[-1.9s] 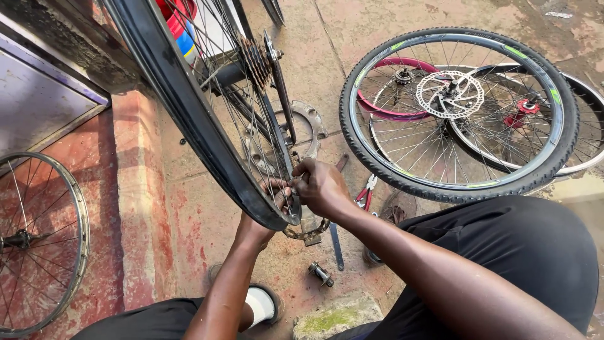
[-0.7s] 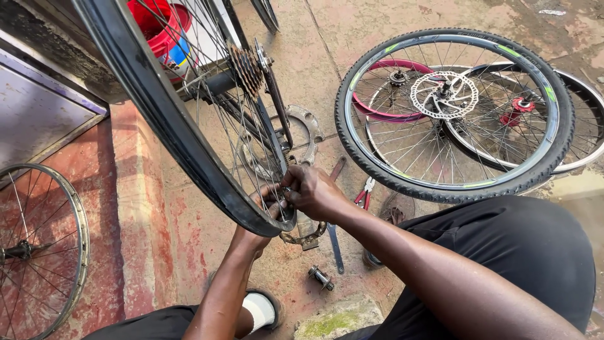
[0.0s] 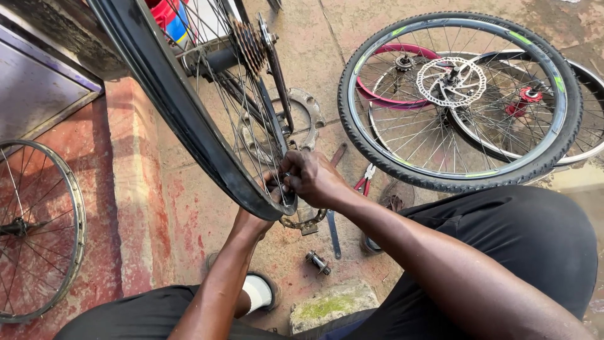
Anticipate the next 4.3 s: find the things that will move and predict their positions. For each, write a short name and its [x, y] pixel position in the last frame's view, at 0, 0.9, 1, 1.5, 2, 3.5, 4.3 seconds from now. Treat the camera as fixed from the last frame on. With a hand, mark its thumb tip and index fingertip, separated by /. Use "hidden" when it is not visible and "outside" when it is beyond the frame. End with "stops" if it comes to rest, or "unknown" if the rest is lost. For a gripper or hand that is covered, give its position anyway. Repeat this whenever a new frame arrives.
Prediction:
small round metal spoke wrench: [284, 179] [300, 171] [292, 179] [288, 178] stops
black-rimmed bicycle wheel with sprockets: [208, 96] [217, 105] [218, 107] [211, 104] [211, 102] [207, 101] [204, 104]
left hand: [285, 191]/[289, 180] [278, 184]/[281, 174] [281, 182]/[283, 173] [279, 184]/[280, 178] [279, 182]/[279, 179] [273, 180]/[272, 175] [256, 163]/[268, 168]
right hand: [287, 183]/[282, 177] [300, 173]/[299, 170] [296, 177]/[293, 171] [291, 177]/[282, 171] [288, 179]/[275, 180] [277, 185]/[278, 180] [285, 179]/[275, 174]

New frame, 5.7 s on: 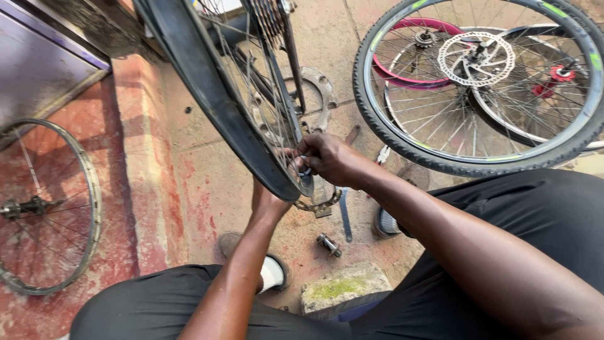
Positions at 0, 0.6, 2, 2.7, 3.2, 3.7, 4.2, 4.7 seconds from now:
small round metal spoke wrench: [302, 164] [301, 156] [299, 157] [296, 154] [301, 151] [300, 155] [296, 157] [294, 163]
black-rimmed bicycle wheel with sprockets: [228, 81] [226, 76] [222, 76] [218, 70] [218, 75] stops
left hand: [295, 159]/[292, 155] [296, 160]/[294, 156] [290, 159]/[292, 159] [294, 162]/[296, 162] [289, 154]/[292, 156] [292, 155]/[293, 156] [290, 153]/[294, 156] [283, 150]/[286, 153]
right hand: [304, 161]/[296, 157] [307, 151]/[296, 148] [302, 155]/[294, 159] [299, 155]/[291, 155] [307, 145]/[301, 141] [303, 152]/[298, 150] [297, 152]/[291, 155] [291, 164]/[288, 166]

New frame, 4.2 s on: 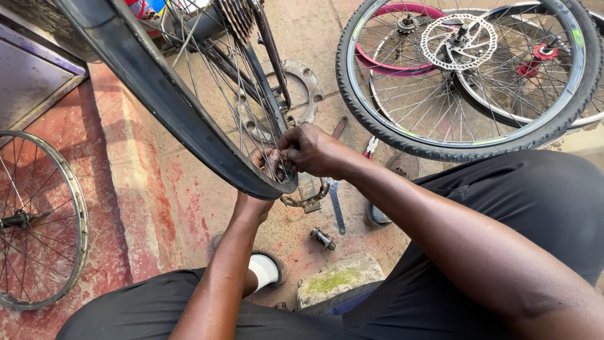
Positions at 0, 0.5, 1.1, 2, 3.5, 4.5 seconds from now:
small round metal spoke wrench: [281, 157] [279, 163] [286, 161] [286, 156] [294, 146] [281, 160]
left hand: [275, 153]/[280, 156] [268, 151]/[271, 154] [256, 147]/[266, 148] [280, 158]/[281, 156] [272, 151]/[281, 153] [273, 154]/[280, 153]
right hand: [282, 152]/[276, 155] [277, 164]/[274, 167] [291, 154]/[287, 158] [290, 151]/[281, 150] [296, 145]/[289, 139] [283, 157]/[275, 159]

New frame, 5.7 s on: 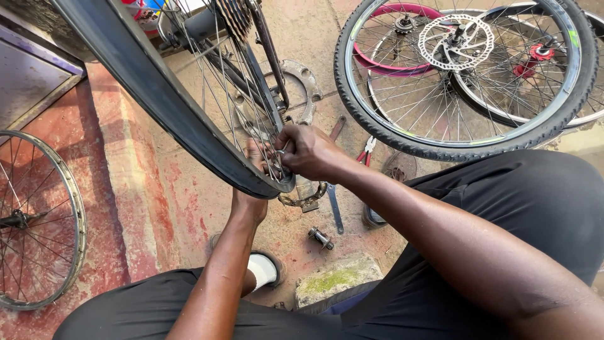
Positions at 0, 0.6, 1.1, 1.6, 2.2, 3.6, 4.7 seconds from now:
small round metal spoke wrench: [281, 153] [289, 152] [284, 151] [283, 155] [298, 152] [286, 147] [285, 150]
black-rimmed bicycle wheel with sprockets: [189, 76] [201, 75] [193, 76] [192, 76] [204, 77] [195, 74] [198, 76]
left hand: [246, 141]/[267, 144] [282, 153]/[279, 154] [275, 153]/[284, 150] [281, 159]/[284, 159] [268, 151]/[270, 145] [272, 151]/[282, 150] [271, 148]/[279, 147]
right hand: [285, 158]/[279, 153] [294, 152]/[286, 146] [281, 152]/[284, 146] [285, 157]/[282, 154] [303, 147]/[299, 145] [283, 145]/[279, 145] [283, 148]/[277, 151]

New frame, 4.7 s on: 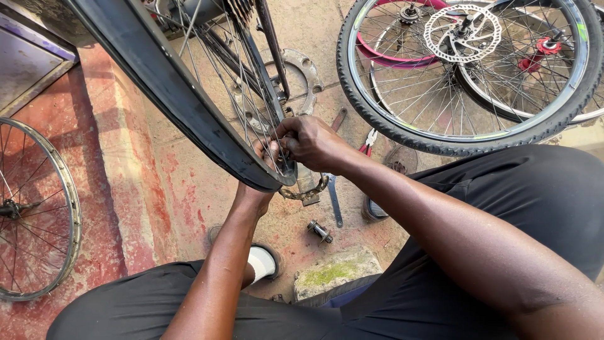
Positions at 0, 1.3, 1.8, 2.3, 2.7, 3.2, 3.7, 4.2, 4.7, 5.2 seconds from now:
right hand: [282, 142]/[276, 145] [283, 149]/[273, 152] [283, 152]/[277, 156] [284, 152]/[277, 155] [280, 150]/[279, 148] [281, 145]/[280, 143] [281, 147]/[280, 144] [284, 150]/[279, 150] [295, 139]/[292, 133] [286, 139]/[283, 135]

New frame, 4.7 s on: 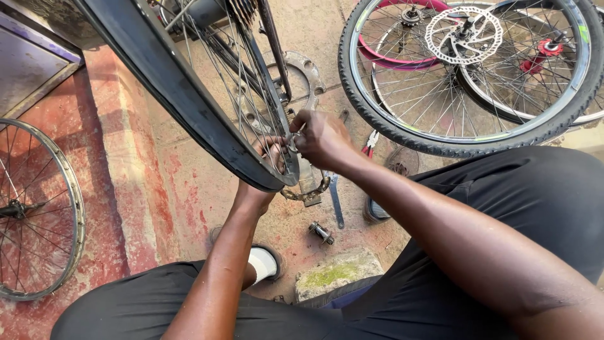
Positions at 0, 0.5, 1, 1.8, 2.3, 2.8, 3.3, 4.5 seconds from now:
right hand: [296, 139]/[293, 133] [288, 139]/[284, 135] [290, 142]/[282, 137] [291, 143]/[284, 137] [287, 145]/[286, 135] [289, 148]/[284, 140] [293, 146]/[283, 140] [293, 142]/[289, 138]

